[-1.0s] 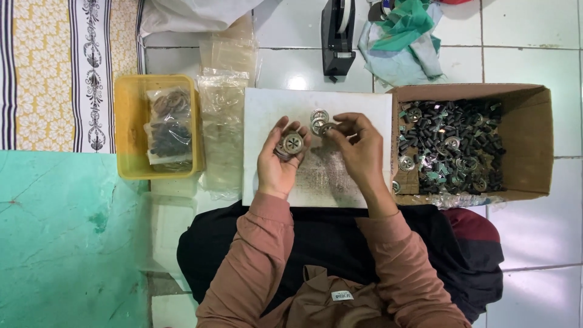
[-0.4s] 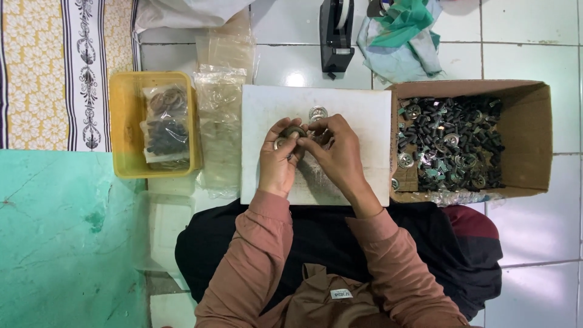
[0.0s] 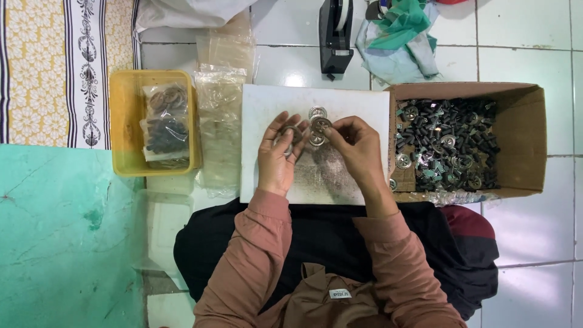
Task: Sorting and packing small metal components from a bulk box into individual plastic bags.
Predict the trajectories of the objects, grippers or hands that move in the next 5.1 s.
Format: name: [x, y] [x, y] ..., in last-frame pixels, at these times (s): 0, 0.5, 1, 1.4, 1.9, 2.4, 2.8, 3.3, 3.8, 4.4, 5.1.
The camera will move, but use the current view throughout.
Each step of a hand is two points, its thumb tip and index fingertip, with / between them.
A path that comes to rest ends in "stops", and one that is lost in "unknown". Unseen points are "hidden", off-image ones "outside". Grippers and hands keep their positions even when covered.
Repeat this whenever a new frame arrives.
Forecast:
stack of round metal discs: [290, 138] [287, 147] [295, 149] [295, 150] [290, 148] [287, 149] [278, 144] [279, 144] [278, 143] [281, 144] [286, 143]
round slotted metal disc: hidden [297, 136] [307, 131] [306, 131] [301, 129] [312, 156] [312, 158] [309, 163] [312, 163] stops
round slotted metal disc: hidden hidden hidden hidden hidden hidden hidden hidden hidden [343, 130] [328, 113]
left hand: [289, 130]/[285, 113] [285, 130]/[283, 111] [298, 132]/[300, 116] [294, 132]/[296, 115] [287, 128]/[288, 110] [284, 129]/[285, 112] [272, 127]/[272, 109] [273, 129]/[274, 109] [274, 129]/[274, 108] [277, 129]/[276, 109] [277, 128]/[284, 106]
right hand: [326, 133]/[332, 128] [314, 139]/[318, 132] [313, 133]/[314, 124] [303, 140]/[309, 121] [309, 138]/[317, 130] [312, 149]/[319, 140] [311, 156]/[319, 137] [316, 164]/[314, 155] [304, 171]/[311, 155] [337, 132]/[342, 119] [304, 130]/[309, 118]

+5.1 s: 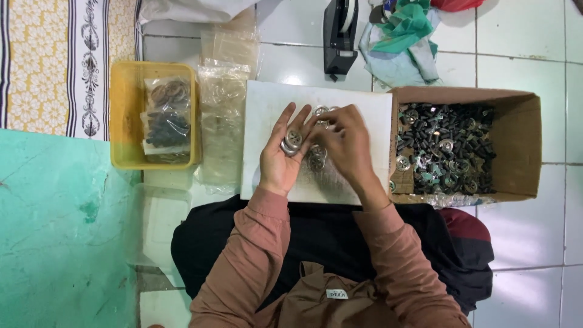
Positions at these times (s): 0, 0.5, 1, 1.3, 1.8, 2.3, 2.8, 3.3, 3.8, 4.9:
stack of round metal discs: [291, 141] [302, 144] [300, 132] [301, 135] [297, 135] [301, 144] [293, 137] [304, 146] [294, 131] [301, 140]
round slotted metal disc: [293, 138] [316, 133] [343, 126] [343, 124] [341, 130] stops
round slotted metal disc: hidden hidden [305, 128] [308, 131] [302, 133] [320, 137] [337, 142] stops
round slotted metal disc: hidden hidden hidden hidden hidden hidden hidden [320, 139] [337, 149] [337, 153]
left hand: [283, 125]/[291, 104] [307, 137]/[308, 114] [301, 129]/[297, 114] [307, 132]/[301, 120] [302, 132]/[300, 113] [317, 136]/[314, 123] [298, 131]/[291, 105] [326, 142]/[323, 125] [295, 128]/[296, 111] [309, 135]/[312, 113]
right hand: [310, 129]/[316, 117] [317, 140]/[324, 126] [343, 129]/[350, 119] [338, 123]/[345, 113] [342, 135]/[348, 124] [330, 133]/[336, 123] [338, 141]/[342, 134] [324, 139]/[330, 131] [336, 147]/[341, 141] [338, 153]/[343, 144]

